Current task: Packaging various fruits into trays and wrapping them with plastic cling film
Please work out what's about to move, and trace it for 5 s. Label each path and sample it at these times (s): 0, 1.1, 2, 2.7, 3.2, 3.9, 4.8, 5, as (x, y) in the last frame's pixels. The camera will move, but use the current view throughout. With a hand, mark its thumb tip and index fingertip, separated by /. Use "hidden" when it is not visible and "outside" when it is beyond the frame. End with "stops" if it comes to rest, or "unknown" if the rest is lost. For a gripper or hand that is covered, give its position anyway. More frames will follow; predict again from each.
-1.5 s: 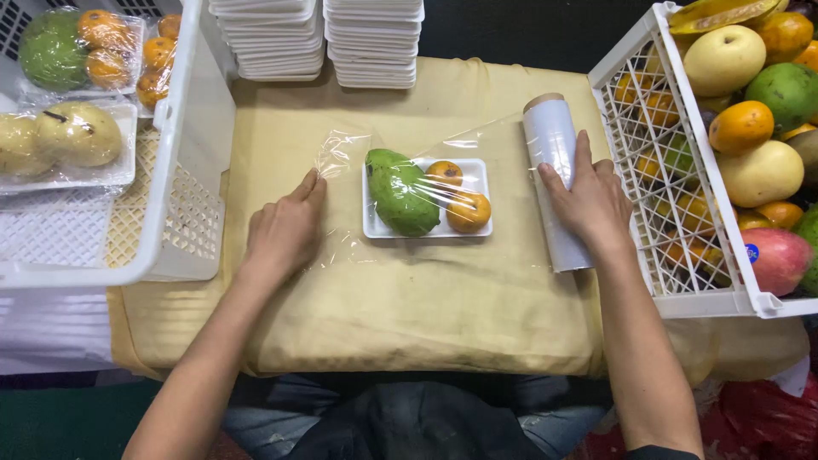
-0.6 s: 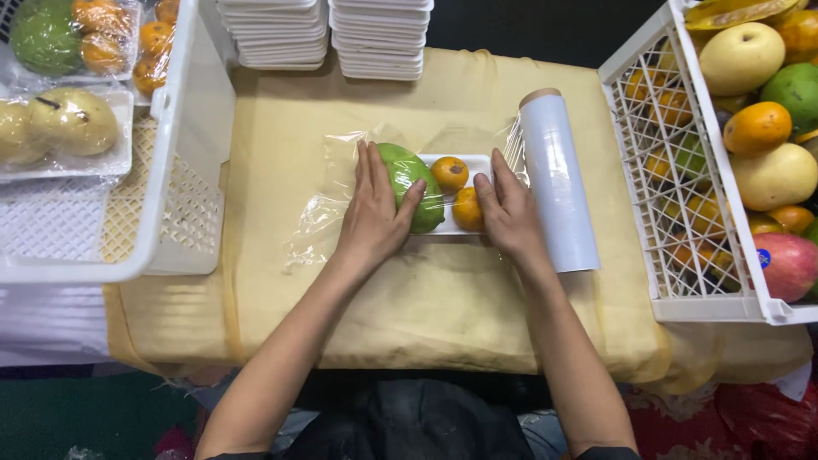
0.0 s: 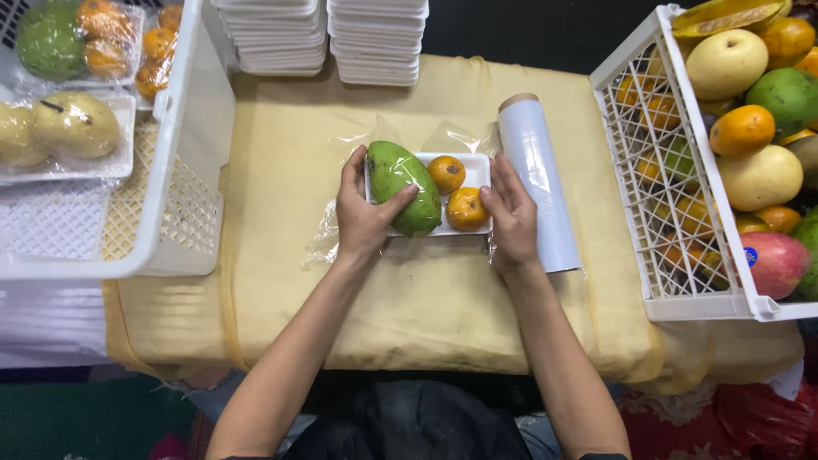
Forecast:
white foam tray with a green mango and two oranges: (428, 194) (469, 168) (505, 104) (438, 69) (432, 56) (427, 73) (397, 66) (381, 55)
roll of cling film: (538, 183) (538, 183) (538, 183) (538, 183) (538, 183) (538, 183) (409, 199) (408, 199)
left hand: (419, 189)/(362, 148) (433, 155)/(435, 158) (419, 101)/(437, 82) (322, 54)/(356, 26) (325, 30)/(367, 7) (320, 52)/(361, 32) (405, 189)/(378, 175) (401, 184)/(391, 170)
right hand: (483, 190)/(503, 158) (542, 165)/(569, 121) (547, 153)/(544, 133) (583, 19)/(480, 21) (536, 17)/(458, 5) (513, 64)/(442, 38) (495, 45)/(456, 21) (508, 19)/outside

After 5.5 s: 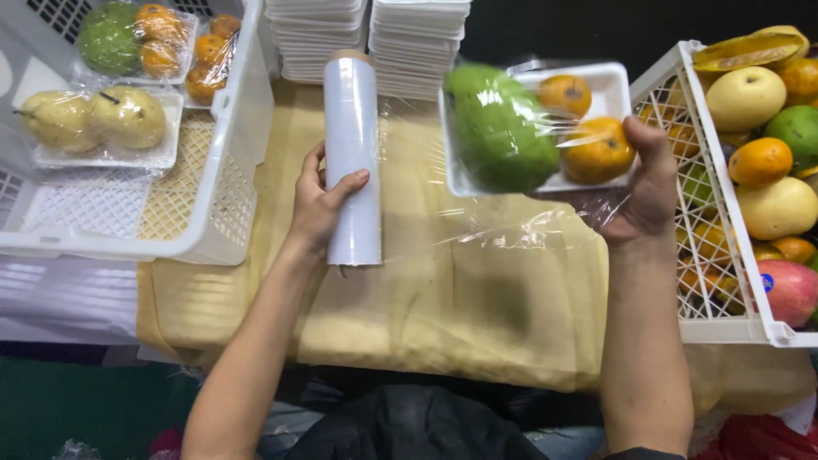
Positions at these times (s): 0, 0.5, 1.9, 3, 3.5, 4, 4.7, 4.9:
white foam tray with a green mango and two oranges: (537, 129) (526, 177) (459, 213) (436, 205) stops
roll of cling film: (351, 160) (340, 159) (454, 115) (546, 156) (564, 189) (568, 192) stops
left hand: (364, 174)/(336, 143) (337, 153)/(343, 165) (451, 112)/(453, 113) (456, 185)/(446, 146) (457, 195)/(449, 160) (459, 197)/(453, 163) (458, 200)/(453, 164) (512, 208)/(513, 165)
right hand: (624, 121)/(580, 91) (579, 168)/(551, 167) (493, 153)/(490, 136) (552, 147)/(549, 132) (554, 189)/(573, 156) (576, 181)/(577, 160) (574, 192)/(576, 166) (575, 191)/(576, 164)

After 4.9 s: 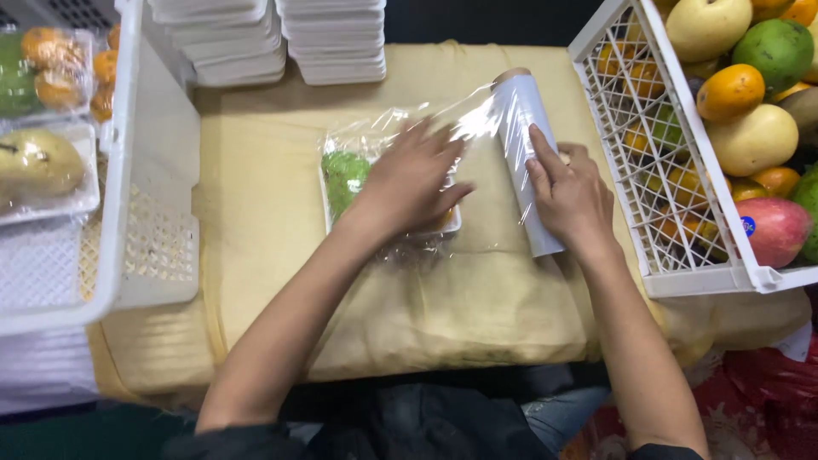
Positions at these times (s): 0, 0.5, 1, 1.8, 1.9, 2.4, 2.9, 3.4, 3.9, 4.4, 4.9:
left hand: (468, 192)/(462, 143) (491, 159)/(516, 140) (482, 159)/(509, 162) (484, 157)/(502, 151) (490, 160)/(508, 152) (517, 212)/(510, 191) (507, 227)/(508, 210) (507, 223)/(512, 225) (511, 240)/(517, 242) (519, 241)/(510, 236) (508, 252)/(522, 254)
right hand: (532, 161)/(531, 130) (540, 163)/(540, 130) (535, 168)/(522, 161) (550, 174)/(530, 141) (550, 171)/(538, 132) (529, 159)/(536, 127) stops

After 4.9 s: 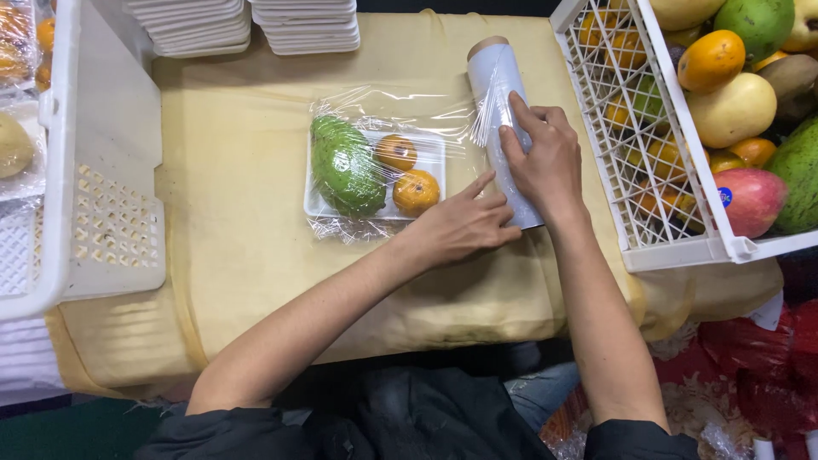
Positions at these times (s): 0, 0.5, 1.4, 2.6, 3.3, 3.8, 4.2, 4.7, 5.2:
roll of cling film: (509, 134) (512, 133) (514, 135) (515, 136) (516, 134) (512, 133) (515, 133) (576, 141) (594, 148)
left hand: (490, 230)/(503, 231) (498, 232)/(502, 228) (512, 145)/(519, 129) (457, 69)/(461, 71) (487, 66)/(484, 78) (453, 46)/(459, 45) (417, 18)/(430, 26) (431, 5)/(436, 18) outside/(434, 15)
right hand: (507, 129)/(515, 94) (512, 127)/(519, 94) (516, 135)/(521, 95) (507, 129)/(504, 104) (510, 128)/(505, 102) (507, 128)/(501, 103) (513, 125)/(510, 99) (571, 144)/(568, 112) (437, 111)/(463, 131)

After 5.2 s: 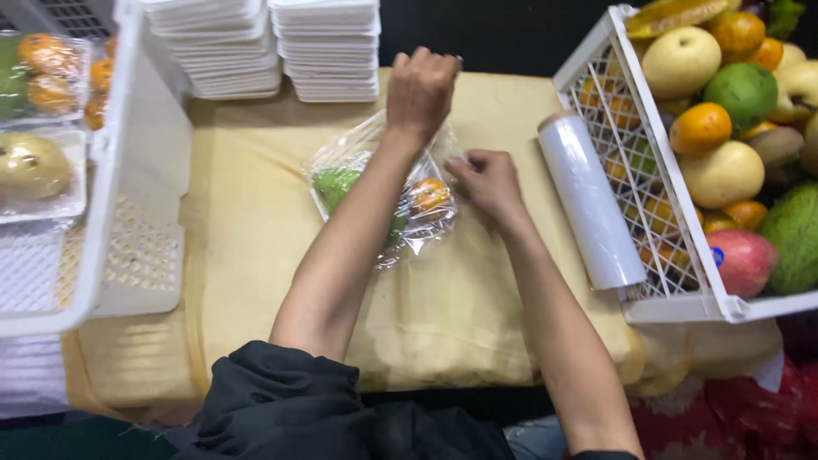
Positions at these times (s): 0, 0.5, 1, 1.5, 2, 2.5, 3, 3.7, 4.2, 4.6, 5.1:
white foam tray with a green mango and two oranges: (383, 199) (389, 203) (389, 204) (387, 206) (385, 199) (387, 198) (390, 211) (393, 214) (395, 218) (396, 220) (394, 229)
left hand: (443, 64)/(447, 78) (454, 98)/(465, 92) (435, 145)/(423, 143) (433, 147)/(432, 149) (441, 131)/(435, 138) (435, 122)/(434, 124) (436, 137)/(438, 125) (451, 145)/(455, 135) (361, 169)/(359, 164) (355, 165)/(356, 166) (356, 164)/(370, 159)
right hand: (446, 161)/(470, 181) (469, 183)/(474, 197) (470, 187)/(466, 198) (472, 185)/(471, 195) (480, 188)/(474, 199) (462, 202)/(456, 202) (501, 196)/(508, 159) (426, 197)/(452, 156) (436, 216)/(448, 164) (438, 181)/(449, 171) (425, 181)/(411, 183)

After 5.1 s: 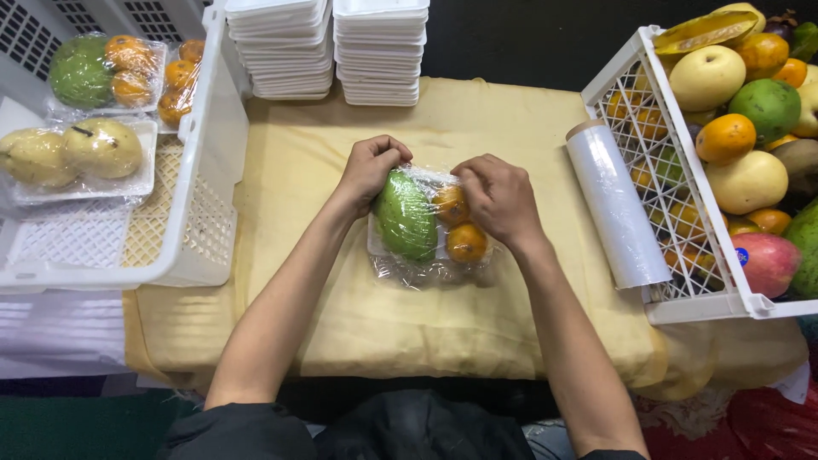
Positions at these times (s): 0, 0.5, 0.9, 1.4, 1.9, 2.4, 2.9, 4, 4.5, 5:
white foam tray with a green mango and two oranges: (429, 220) (437, 224) (456, 195) (467, 182) (460, 188) (439, 194) (427, 264) (410, 230) (129, 135) (18, 194)
left hand: (399, 157)/(411, 153) (417, 151)/(424, 146) (381, 167)/(366, 165) (401, 164)/(415, 189) (400, 165)/(410, 189) (392, 150)/(391, 174) (438, 202)/(427, 215) (375, 239)/(356, 181) (20, 149)/outside outside
right hand: (467, 170)/(452, 173) (415, 217)/(436, 180) (470, 171)/(482, 180) (505, 157)/(498, 181) (502, 167)/(490, 185) (552, 163)/(552, 151) (441, 195)/(441, 205) (468, 194)/(457, 165) (465, 174)/(441, 162) (462, 186)/(447, 174)

